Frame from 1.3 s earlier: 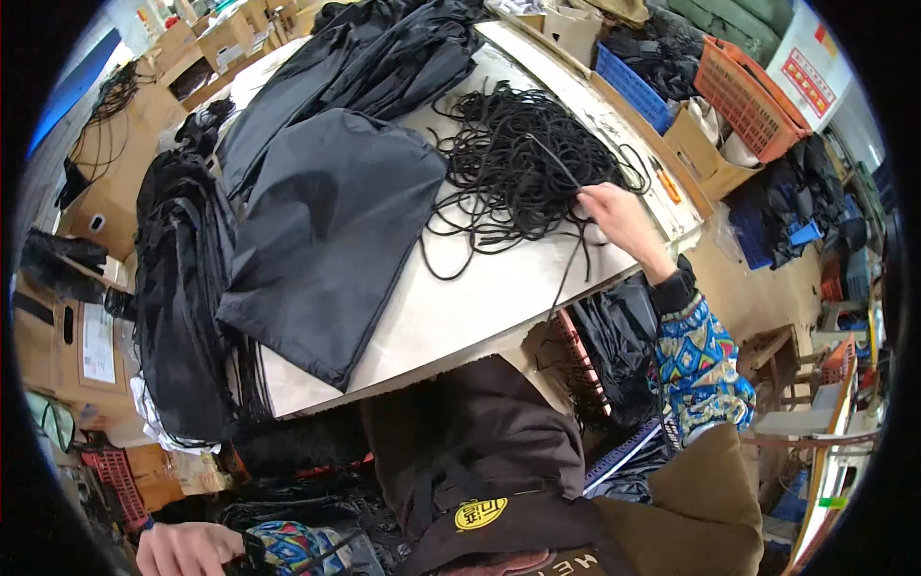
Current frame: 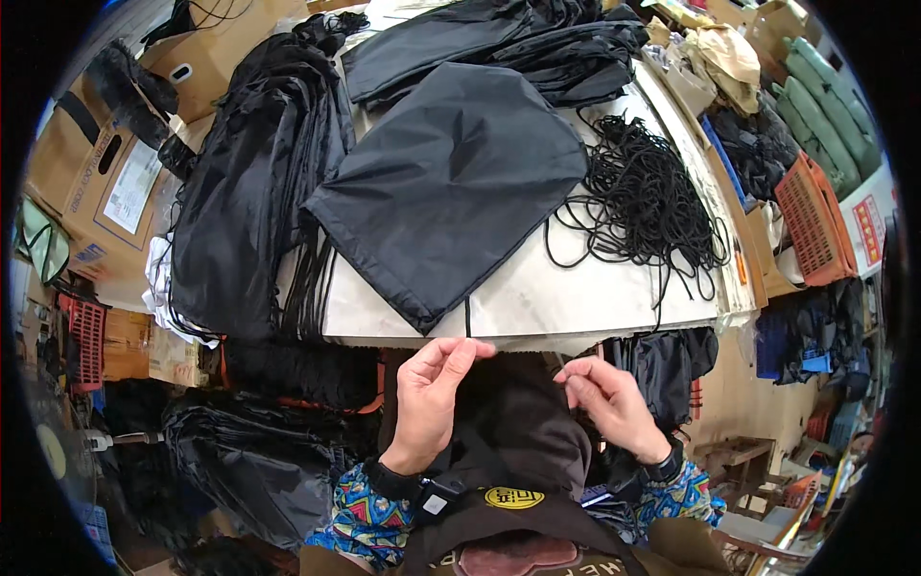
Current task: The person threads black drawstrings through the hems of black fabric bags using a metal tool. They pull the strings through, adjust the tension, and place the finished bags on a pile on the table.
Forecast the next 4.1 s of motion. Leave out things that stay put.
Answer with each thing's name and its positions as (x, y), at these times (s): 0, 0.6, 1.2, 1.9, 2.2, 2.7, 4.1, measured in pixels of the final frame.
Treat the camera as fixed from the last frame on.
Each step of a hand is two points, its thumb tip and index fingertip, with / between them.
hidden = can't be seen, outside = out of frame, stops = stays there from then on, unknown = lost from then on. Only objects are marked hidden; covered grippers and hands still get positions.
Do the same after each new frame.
black fabric bag: (449, 187) (449, 187) (449, 187) (449, 187) (451, 183) (465, 199) (449, 205)
metal threading tool: (561, 366) (535, 379) (533, 384) (618, 350) (527, 298) (493, 284) (512, 347)
black drawstring: (468, 320) (478, 439) (481, 391) (612, 365) (523, 299) (489, 281) (509, 348)
left hand: (467, 345)/(479, 335) (480, 363)/(491, 363) (484, 372)/(493, 366) (525, 376)/(523, 374) (427, 292)/(435, 312) (455, 289)/(455, 316) (441, 289)/(455, 309)
right hand: (571, 380)/(557, 370) (566, 405)/(554, 388) (570, 407)/(554, 387) (615, 388)/(605, 397) (547, 339)/(537, 344) (500, 327)/(505, 323) (557, 371)/(549, 348)

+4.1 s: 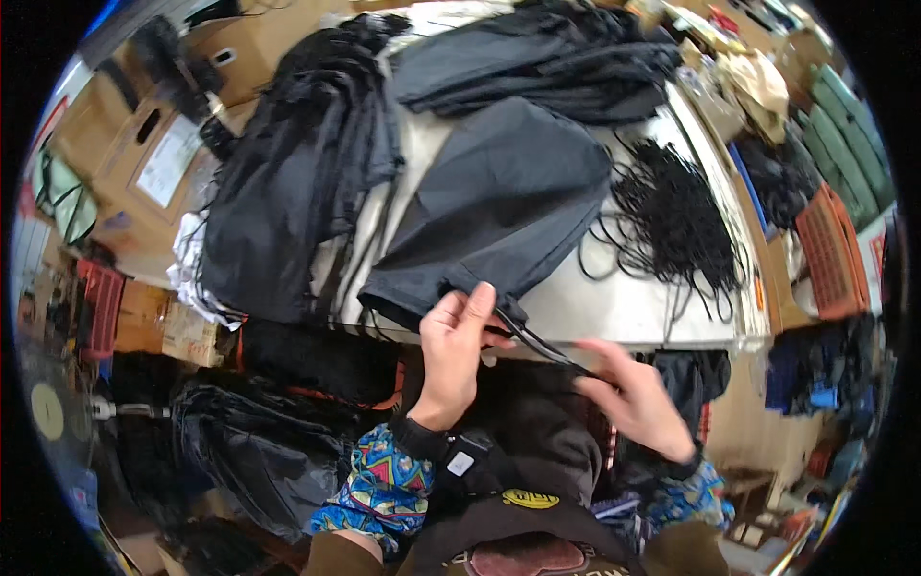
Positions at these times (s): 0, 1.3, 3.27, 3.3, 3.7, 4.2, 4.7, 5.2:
black fabric bag: (492, 209) (588, 149) (482, 218) (485, 220) (489, 232) (494, 219) (495, 222) (501, 228)
metal threading tool: (547, 350) (792, 170) (499, 376) (501, 376) (498, 399) (543, 361) (642, 420) hidden
black drawstring: (544, 350) (497, 282) (493, 365) (495, 366) (496, 387) (523, 353) (526, 356) (566, 366)
left hand: (486, 286)/(496, 308) (546, 302)/(545, 282) (371, 448)/(378, 437) (366, 453)/(373, 447) (487, 366)/(488, 372) (490, 338)/(493, 346) (510, 344)/(503, 350) (543, 350)/(537, 361)
right hand: (587, 376)/(581, 353) (800, 243)/(812, 183) (500, 384)/(484, 386) (500, 386)/(484, 386) (507, 404)/(504, 392) (547, 377)/(548, 349) (541, 382)/(540, 363) (580, 377)/(577, 359)

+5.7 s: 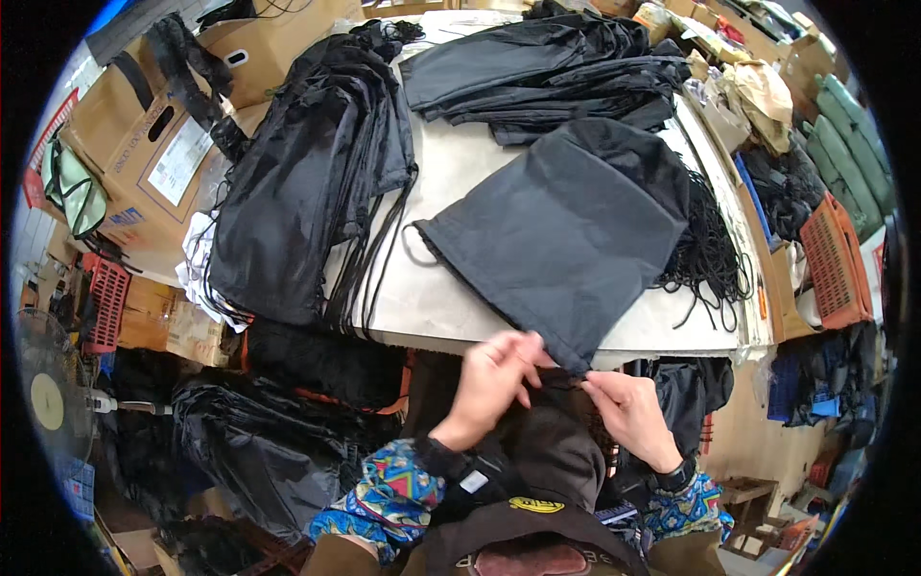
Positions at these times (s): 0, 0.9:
black fabric bag: (564, 238) (569, 208)
black drawstring: (573, 380) (548, 365)
left hand: (536, 337)/(542, 351) (552, 311)/(550, 330)
right hand: (589, 386)/(592, 379) (554, 372)/(554, 374)

